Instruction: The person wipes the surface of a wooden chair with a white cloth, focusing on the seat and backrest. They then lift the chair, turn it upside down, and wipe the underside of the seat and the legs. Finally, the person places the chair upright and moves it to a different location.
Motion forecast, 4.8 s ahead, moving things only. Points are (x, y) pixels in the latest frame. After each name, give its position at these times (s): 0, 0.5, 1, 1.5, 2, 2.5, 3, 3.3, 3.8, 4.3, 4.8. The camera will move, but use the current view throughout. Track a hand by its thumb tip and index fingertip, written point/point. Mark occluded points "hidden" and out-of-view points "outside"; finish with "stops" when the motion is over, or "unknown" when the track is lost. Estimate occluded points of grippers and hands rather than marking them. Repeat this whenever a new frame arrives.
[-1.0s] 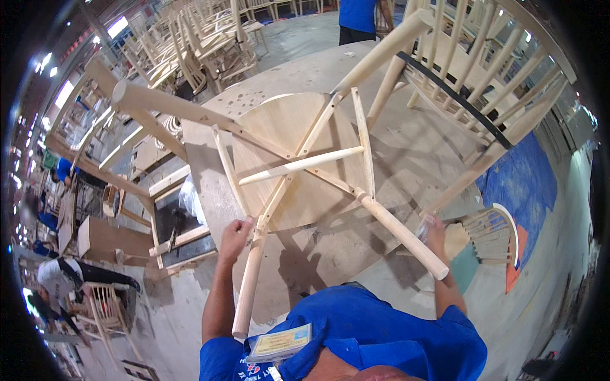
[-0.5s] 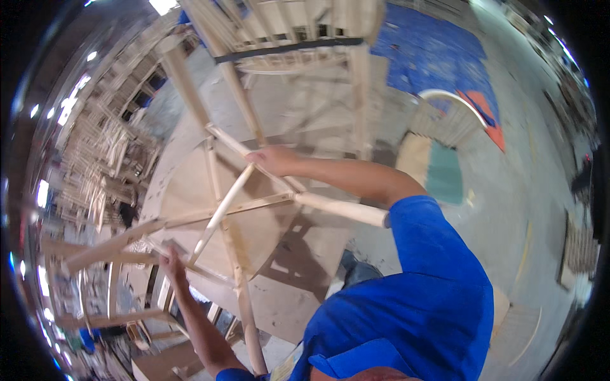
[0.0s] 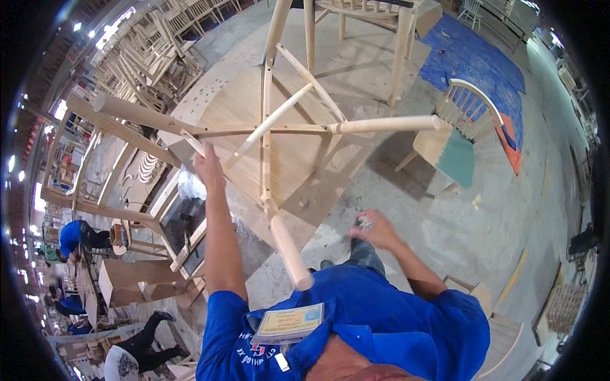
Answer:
plain wooden spindle-back chair: (267, 138) (290, 175) (292, 178) (318, 192) (495, 307) (491, 360) (478, 345) stops
wooden chair with black strap: (360, 13) (360, 13) (360, 13) (360, 13) (360, 13) (360, 13) (360, 13) (360, 13) (360, 13) (360, 13) outside
small white cloth: (364, 222) (389, 259) (383, 267) hidden hidden hidden hidden hidden hidden hidden hidden
left hand: (209, 144)/(213, 151) (211, 223)/(215, 226) (268, 77)/(247, 66) (360, 32)/(336, 16) (565, 232)/(563, 218) (529, 323)/(527, 317) (496, 314)/(497, 305) (377, 303)/(371, 301) (397, 254)/(388, 248) (383, 55)/(362, 51) (359, 57)/(346, 57)
right hand: (353, 228)/(363, 216) (383, 242)/(383, 242) (392, 247)/(386, 250) (437, 277)/(423, 278) (518, 374)/(511, 369) unknown

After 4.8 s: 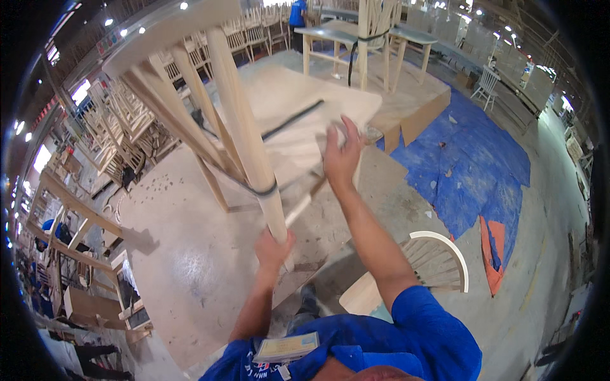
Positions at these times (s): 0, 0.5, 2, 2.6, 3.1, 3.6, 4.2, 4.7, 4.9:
wooden chair with black strap: (272, 129) (269, 82) (252, 77) stops
wooden chair with half-green seat: (400, 281) (400, 281) (431, 321) (214, 325) (142, 218) (144, 153) (127, 162) stops
small white cloth: hidden (365, 297) hidden hidden hidden hidden hidden outside (111, 326)
left hand: (294, 226)/(281, 220) (269, 128)/(263, 130) (370, 334)/(357, 331) (177, 371)/(184, 363) (116, 266)/(128, 268) outside outside outside outside
right hand: (332, 120)/(352, 107) (362, 280)/(367, 282) (489, 334)/(479, 335) (336, 306)/(352, 296) (157, 242)/(162, 217) (132, 157)/(144, 145) (133, 251)/(133, 244) outside/(148, 378) (111, 328)/(107, 321)

